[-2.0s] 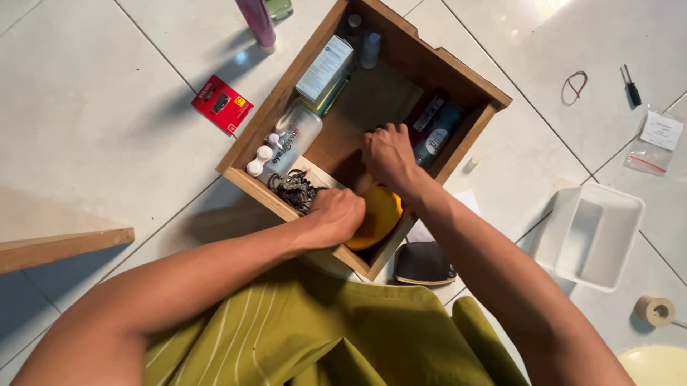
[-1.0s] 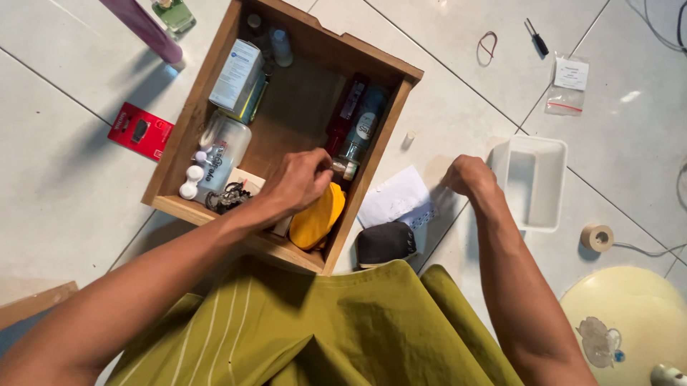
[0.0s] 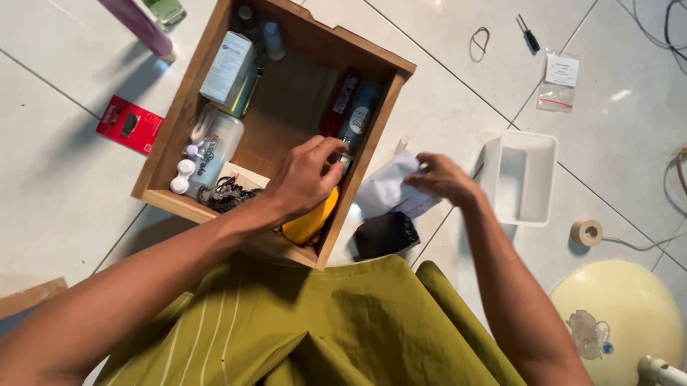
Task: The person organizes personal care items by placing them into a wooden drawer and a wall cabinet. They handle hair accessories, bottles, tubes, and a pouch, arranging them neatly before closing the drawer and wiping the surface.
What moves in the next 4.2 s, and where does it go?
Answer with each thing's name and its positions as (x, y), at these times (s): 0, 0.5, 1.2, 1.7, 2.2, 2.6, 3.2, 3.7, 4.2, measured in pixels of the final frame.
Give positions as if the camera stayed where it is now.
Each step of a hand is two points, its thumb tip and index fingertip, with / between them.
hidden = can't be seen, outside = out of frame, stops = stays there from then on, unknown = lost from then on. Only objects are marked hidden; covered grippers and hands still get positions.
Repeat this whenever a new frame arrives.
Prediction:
white patterned envelope: (393, 187) (410, 179) (251, 73) (261, 61) (266, 54) (240, 45) (216, 52) stops
black zippered pouch: (385, 235) (385, 235) (385, 235) (385, 235) (385, 235) (385, 235) (385, 235) (379, 237) (316, 137)
left hand: (341, 165)/(344, 150) (389, 180)/(372, 113) (270, 88)/(274, 82) (280, 99)/(274, 89) (278, 87)/(274, 89) (276, 98)/(253, 99) (291, 123)/(287, 112) (302, 170)/(303, 154) (281, 158)/(269, 94)
right hand: (406, 180)/(410, 168) (418, 144)/(419, 133) (326, 90)/(327, 94) (341, 61)/(332, 61) (335, 64)/(337, 46) (309, 71)/(306, 15) (395, 137)/(404, 151) (388, 247)/(389, 223) (324, 111)/(322, 119)

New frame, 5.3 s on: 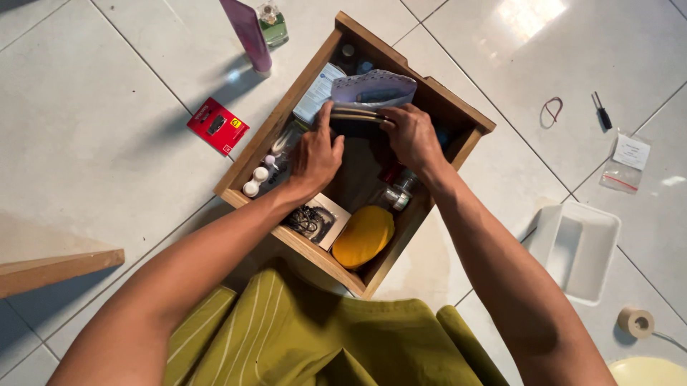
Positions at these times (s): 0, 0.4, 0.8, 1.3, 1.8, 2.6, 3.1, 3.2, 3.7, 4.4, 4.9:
wooden drawer: (354, 155) (354, 155) (354, 155) (353, 158) (364, 166) (377, 158) stops
black zippered pouch: (356, 121) (357, 121) (357, 124) (384, 124) stops
purple tube: (248, 35) (248, 35) (248, 35) (248, 35) (248, 35) (246, 32) (333, 41) (333, 41) (319, 11) (454, 162) (432, 183)
left hand: (341, 139)/(324, 101) (336, 143)/(322, 99) (309, 137)/(299, 101) (244, 197)/(199, 190) (309, 221)/(275, 204) (268, 63)/(247, 41) (295, 74)/(277, 63) (309, 71)/(287, 55) (318, 50)/(304, 43) (283, 44)/(249, 1) (279, 40)/(259, 19)
right hand: (383, 122)/(380, 108) (381, 119)/(392, 99) (391, 128)/(399, 99) (447, 109)/(456, 105) (470, 131)/(478, 125) (468, 122)/(482, 97) (434, 135)/(442, 108) (437, 138)/(444, 109) (449, 130)/(451, 114) (443, 172)/(433, 171) (434, 182)/(422, 187)

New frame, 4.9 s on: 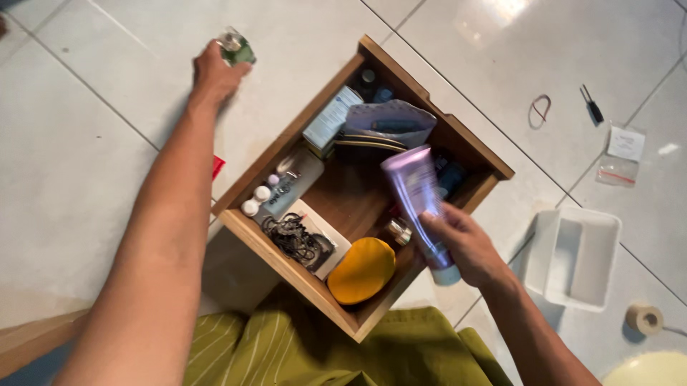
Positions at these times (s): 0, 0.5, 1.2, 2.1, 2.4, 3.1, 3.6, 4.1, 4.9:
purple tube: (422, 212) (459, 201) (495, 192) (495, 188) (498, 190) (493, 184) (377, 181) (322, 193) (337, 198)
green glass perfume bottle: (236, 48) (246, 55) (384, 184) (430, 155) (434, 149) (437, 149) stops
left hand: (249, 66)/(225, 44) (249, 70)/(240, 53) (381, 201)/(375, 180) (419, 168)/(413, 148) (424, 168)/(416, 156) (424, 167)/(420, 133) (353, 169)/(364, 159) (322, 194)/(322, 181) (309, 202)/(304, 190)
right hand: (424, 214)/(412, 216) (462, 201)/(446, 192) (498, 193)/(485, 191) (496, 190)/(483, 189) (498, 191)/(486, 188) (496, 193)/(479, 180) (382, 201)/(380, 184) (347, 236)/(352, 181) (378, 201)/(367, 169)

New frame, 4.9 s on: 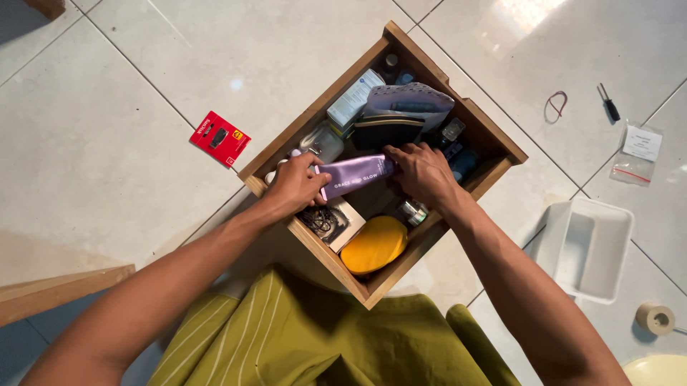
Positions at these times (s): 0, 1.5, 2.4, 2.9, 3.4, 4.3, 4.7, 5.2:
wooden drawer: (381, 165) (381, 165) (381, 165) (378, 167) (381, 121) (358, 121) stops
purple tube: (354, 175) (346, 175) (354, 105) stops
left hand: (328, 177)/(323, 167) (321, 153)/(322, 130) (307, 216)/(294, 230) (319, 236)/(288, 222) (295, 138)/(274, 118) (295, 29)/(308, 13) (308, 150)/(241, 130) (310, 184)/(278, 163)
right hand: (393, 180)/(385, 149) (364, 211)/(371, 180) (479, 115)/(499, 95) (477, 137)/(487, 141) (491, 140)/(489, 152) (356, 238)/(366, 257) (461, 105)/(467, 108) (452, 120)/(455, 131)

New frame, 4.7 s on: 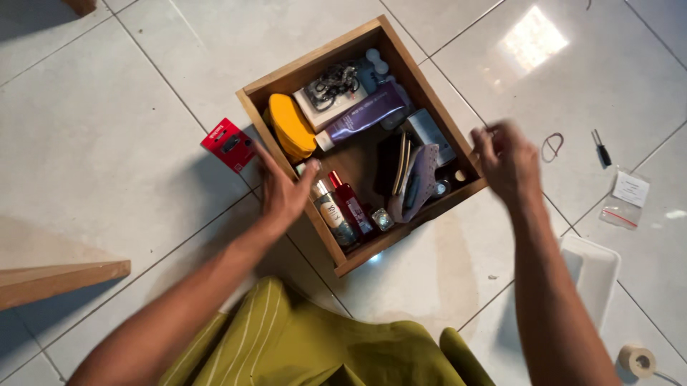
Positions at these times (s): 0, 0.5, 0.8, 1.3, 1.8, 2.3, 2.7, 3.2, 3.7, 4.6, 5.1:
wooden drawer: (363, 145) (368, 146) (374, 167) (386, 186) stops
red flash drive package: (229, 145) (229, 145) (229, 145) (229, 145) (234, 145) (238, 131) (410, 177) (421, 182) (398, 166) (405, 143) (387, 140)
bunch of dark hair accessories: (333, 85) (333, 85) (333, 85) (333, 85) (333, 85) (333, 85) (333, 85) (416, 129) (419, 129) (415, 123) (397, 122)
left hand: (317, 163)/(254, 138) (315, 196)/(285, 173) (305, 196)/(282, 166) (320, 191)/(291, 169) (243, 155)/(210, 119) (225, 120)/(221, 113) (398, 165)/(394, 163) (396, 135)/(417, 123) (403, 128)/(404, 124) (402, 122)/(410, 117) (377, 128)/(382, 108)
right hand: (467, 137)/(472, 140) (456, 150)/(458, 160) (454, 205)/(463, 212) (457, 238)/(468, 251) (463, 225)/(489, 206) (473, 204)/(494, 182) (431, 182)/(424, 187) (446, 187)/(433, 183) (418, 173)/(417, 160) (420, 141)/(425, 141) (400, 144)/(415, 111)

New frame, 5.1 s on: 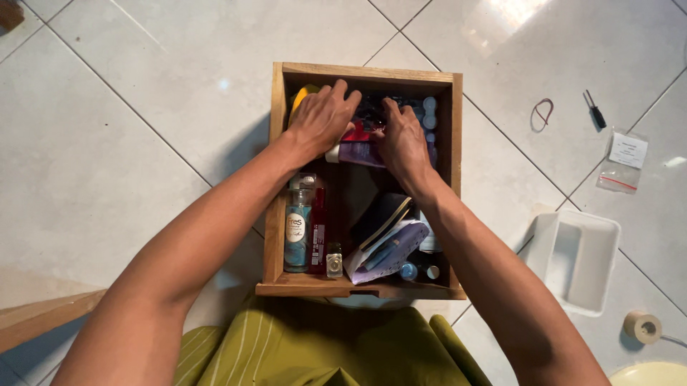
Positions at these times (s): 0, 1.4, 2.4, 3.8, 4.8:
red flash drive package: (360, 132) (366, 125) (370, 122) stops
left hand: (348, 121)/(351, 98) (339, 133)/(342, 102) (291, 179)/(267, 171) (263, 167)/(301, 182) (265, 158)/(295, 174)
right hand: (375, 135)/(387, 97) (387, 135)/(394, 103) (441, 190)/(435, 183) (458, 180)/(432, 186) (470, 176)/(439, 179)

